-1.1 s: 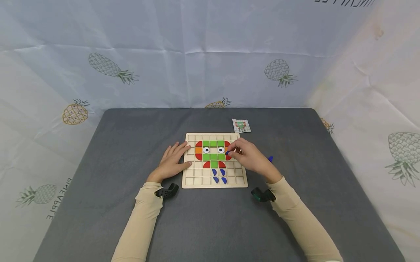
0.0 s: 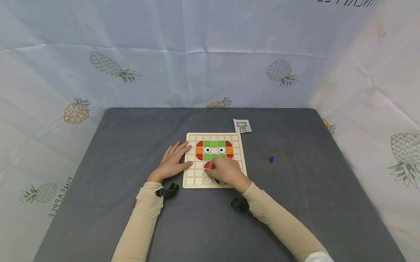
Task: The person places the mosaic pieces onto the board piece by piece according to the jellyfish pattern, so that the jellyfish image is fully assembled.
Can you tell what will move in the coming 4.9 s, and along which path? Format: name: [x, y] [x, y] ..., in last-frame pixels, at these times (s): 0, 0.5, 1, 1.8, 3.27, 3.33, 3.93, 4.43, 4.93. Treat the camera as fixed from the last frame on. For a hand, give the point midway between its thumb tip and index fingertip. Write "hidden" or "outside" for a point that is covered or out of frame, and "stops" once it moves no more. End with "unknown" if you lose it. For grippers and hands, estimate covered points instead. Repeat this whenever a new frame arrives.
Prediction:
blue semicircle mosaic piece: [272, 159] [272, 159] [272, 159] [272, 159] [272, 157] [273, 157] [261, 148] [248, 150] [233, 154]
right hand: [209, 174] [208, 172] [230, 155] [269, 149] [274, 156] [274, 155] [263, 145] [249, 146] [234, 151]

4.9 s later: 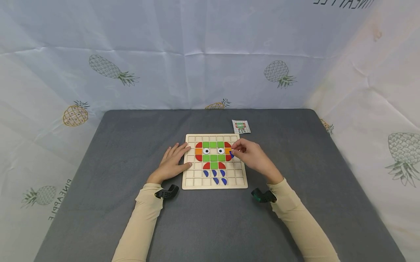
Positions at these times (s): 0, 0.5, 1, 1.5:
blue semicircle mosaic piece: [232, 154] [220, 161] [212, 167] hidden
right hand: [233, 152] [220, 160] [211, 168] unknown

